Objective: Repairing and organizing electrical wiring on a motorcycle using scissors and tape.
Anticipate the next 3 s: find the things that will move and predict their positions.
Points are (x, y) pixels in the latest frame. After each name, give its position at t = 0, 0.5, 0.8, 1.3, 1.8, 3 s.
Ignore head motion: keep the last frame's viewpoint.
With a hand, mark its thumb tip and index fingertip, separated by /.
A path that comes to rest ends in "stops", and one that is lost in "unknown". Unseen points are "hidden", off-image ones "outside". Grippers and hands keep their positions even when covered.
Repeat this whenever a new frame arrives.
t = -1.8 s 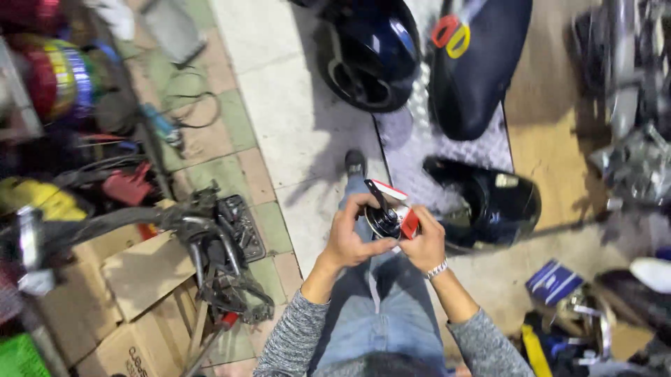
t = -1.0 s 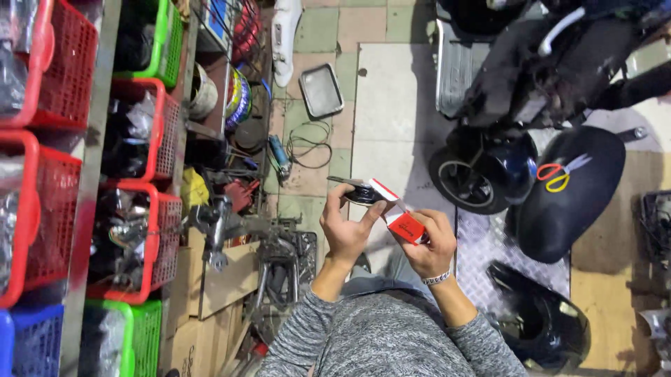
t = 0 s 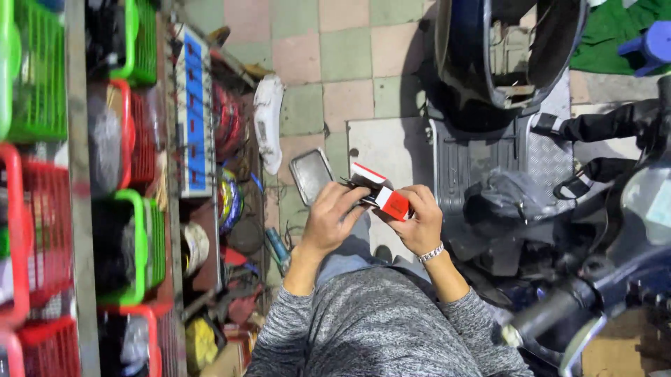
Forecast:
red and white cardboard box: (389, 201) (349, 64) outside outside outside outside
left hand: (367, 204)/(366, 188) (336, 25)/(333, 27) outside outside outside outside
right hand: (378, 207)/(393, 195) (356, 86)/(374, 40) outside outside outside outside

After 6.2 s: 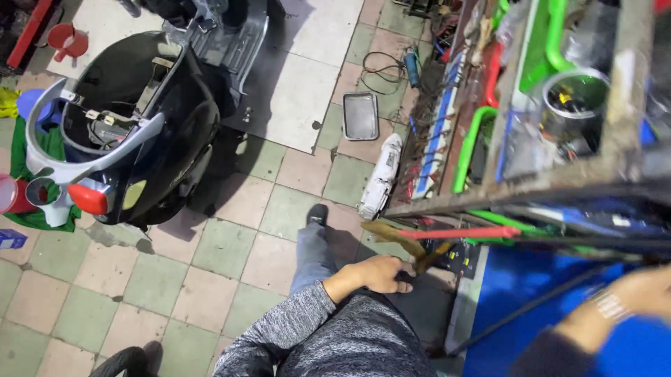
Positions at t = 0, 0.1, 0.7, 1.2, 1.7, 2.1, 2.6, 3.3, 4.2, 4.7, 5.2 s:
left hand: (410, 290)/(413, 277) (401, 262)/(405, 250) (325, 89)/(328, 93) outside outside outside outside outside outside outside outside
right hand: outside (598, 295)/(614, 301) (338, 96)/(340, 94) outside outside outside outside outside outside outside outside

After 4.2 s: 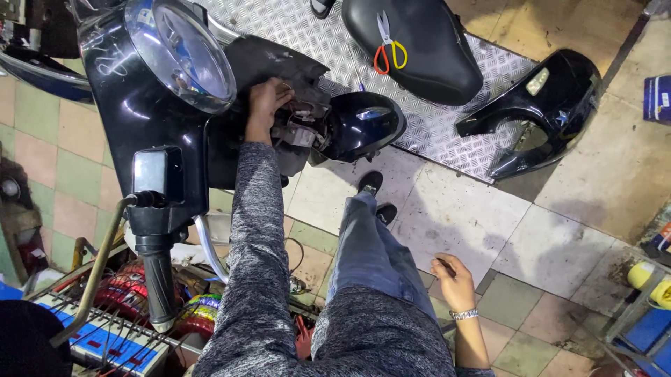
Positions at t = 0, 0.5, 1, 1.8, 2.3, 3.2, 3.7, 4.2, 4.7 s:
glossy dark scooter front panel: (541, 109) (541, 109) (541, 109) (530, 108) (547, 121) outside outside outside outside
left hand: (279, 80)/(286, 83) (276, 74)/(280, 77) (486, 178)/(487, 179) (540, 139)/(537, 135) (579, 121)/(574, 120) outside outside outside outside
right hand: (435, 262)/(434, 256) (455, 261)/(454, 254) (550, 263)/(540, 265) (519, 262)/(518, 254) (526, 269)/(521, 258) outside outside outside outside

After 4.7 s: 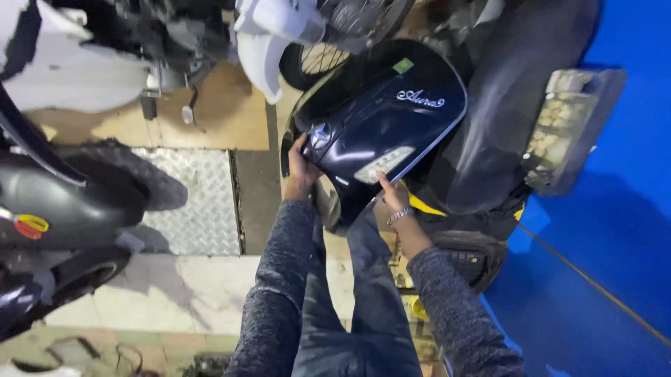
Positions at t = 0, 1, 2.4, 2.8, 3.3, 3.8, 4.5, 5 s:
glossy dark scooter front panel: (375, 124) (361, 133) stops
scissors with red and yellow handles: (23, 222) (23, 222) (23, 222) (23, 208) (45, 189) (44, 125) outside outside
blue-handled screwdriver: (78, 223) (78, 223) (78, 223) (87, 201) (61, 225) (48, 144) (18, 219) (9, 257)
black scooter seat: (65, 204) (65, 204) (65, 204) (65, 204) (66, 166) (60, 78) (114, 63) (114, 63)
left hand: (309, 131)/(321, 132) (291, 218)/(293, 210) (74, 226)/(80, 226) (99, 215)/(93, 216) (54, 217)/(60, 220) (33, 152)/(42, 155) outside outside
right hand: (379, 168)/(382, 184) (315, 214)/(315, 208) (23, 212)/(32, 199) (20, 207)/(8, 197) (30, 185)/(26, 170) (32, 122)/(24, 107) outside outside

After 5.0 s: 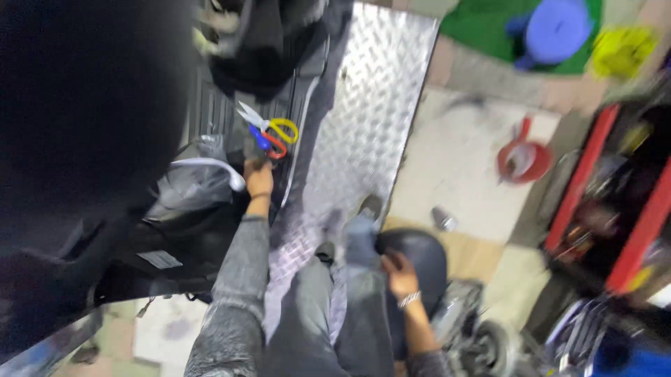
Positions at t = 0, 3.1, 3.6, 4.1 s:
scissors with red and yellow handles: (269, 130) outside stops
blue-handled screwdriver: (257, 134) outside stops
dark partly dismantled scooter: (236, 141) outside outside outside
left hand: (272, 158)/(261, 156) outside outside outside

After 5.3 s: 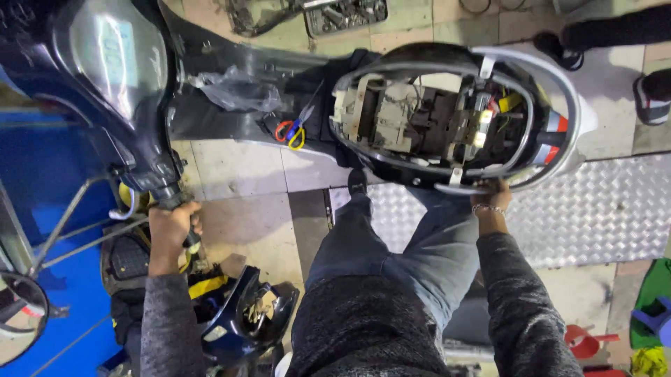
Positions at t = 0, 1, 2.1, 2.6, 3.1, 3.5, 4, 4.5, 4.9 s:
dark partly dismantled scooter: (309, 105) (377, 87) (404, 57) (394, 53) (432, 39) outside outside hidden hidden
left hand: (200, 204)/(199, 217) (334, 184)/(339, 203) (353, 108)/(357, 115) (327, 87)/(332, 95) (360, 128)/(361, 135) (565, 106)/(559, 106) outside outside outside
right hand: (501, 174)/(496, 185) (561, 183)/(558, 192) (630, 31)/outside (553, 41)/(555, 40) (556, 48)/(554, 56) (647, 131)/(644, 128) outside outside outside

